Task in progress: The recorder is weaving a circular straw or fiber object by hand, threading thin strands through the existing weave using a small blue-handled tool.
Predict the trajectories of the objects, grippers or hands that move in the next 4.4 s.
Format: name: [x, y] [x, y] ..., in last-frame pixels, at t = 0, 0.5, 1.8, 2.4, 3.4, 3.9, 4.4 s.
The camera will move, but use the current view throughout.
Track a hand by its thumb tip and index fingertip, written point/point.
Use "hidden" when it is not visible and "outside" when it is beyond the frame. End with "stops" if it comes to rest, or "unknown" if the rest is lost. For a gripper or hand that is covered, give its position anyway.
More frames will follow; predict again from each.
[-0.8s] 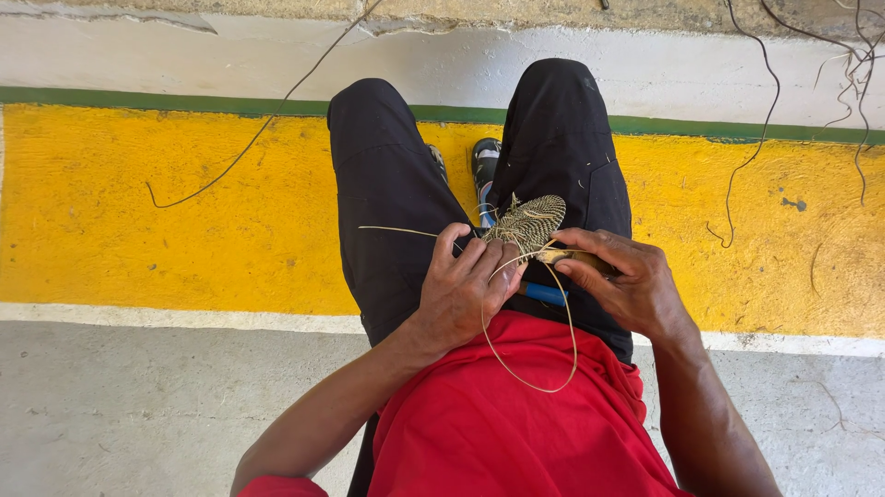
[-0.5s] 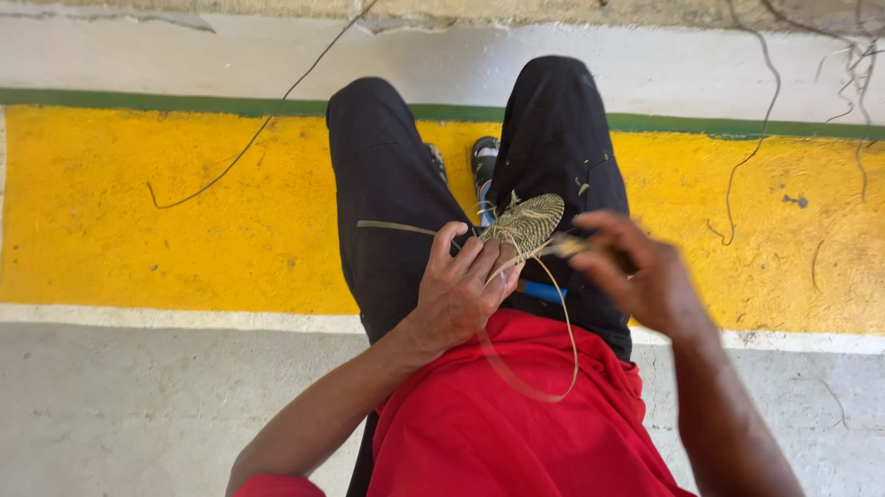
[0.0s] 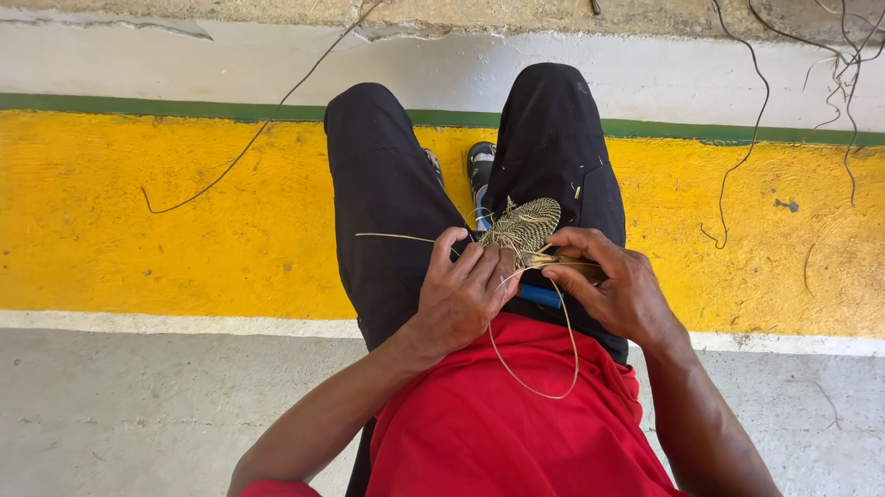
round woven straw piece: [523, 229] [521, 230] [512, 236] [503, 217] [483, 178] [472, 183] [479, 195]
small knife: [570, 266] [568, 261] [620, 224] [704, 230] [511, 198] [499, 204] [668, 118]
left hand: [519, 273]/[511, 248] [520, 274]/[509, 249] [498, 276]/[492, 254] [478, 228]/[473, 223] [478, 184]/[476, 178] [470, 191]/[464, 186] [464, 199]/[460, 194]
right hand: [549, 275]/[556, 239] [555, 273]/[554, 237] [617, 245]/[615, 209] [653, 231]/[677, 202] [514, 204]/[499, 175] [500, 211]/[480, 184] [642, 108]/[630, 118]

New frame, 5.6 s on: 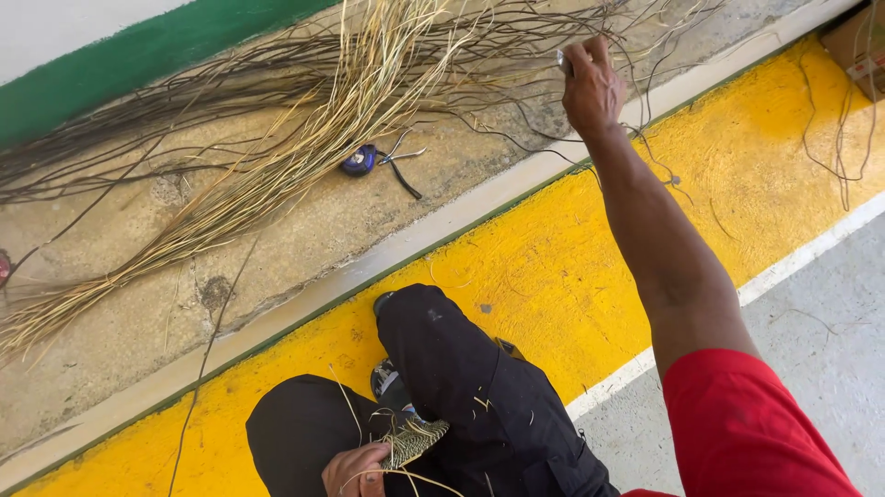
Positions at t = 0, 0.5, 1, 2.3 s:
small knife: [564, 61] [562, 110] hidden [530, 102]
bunch of dark vine strands: [283, 80] [292, 76] [267, 94] [266, 115]
right hand: [563, 65]/[562, 65] [540, 114]/[558, 116] [552, 113]/[572, 120] [524, 101]/[528, 103]

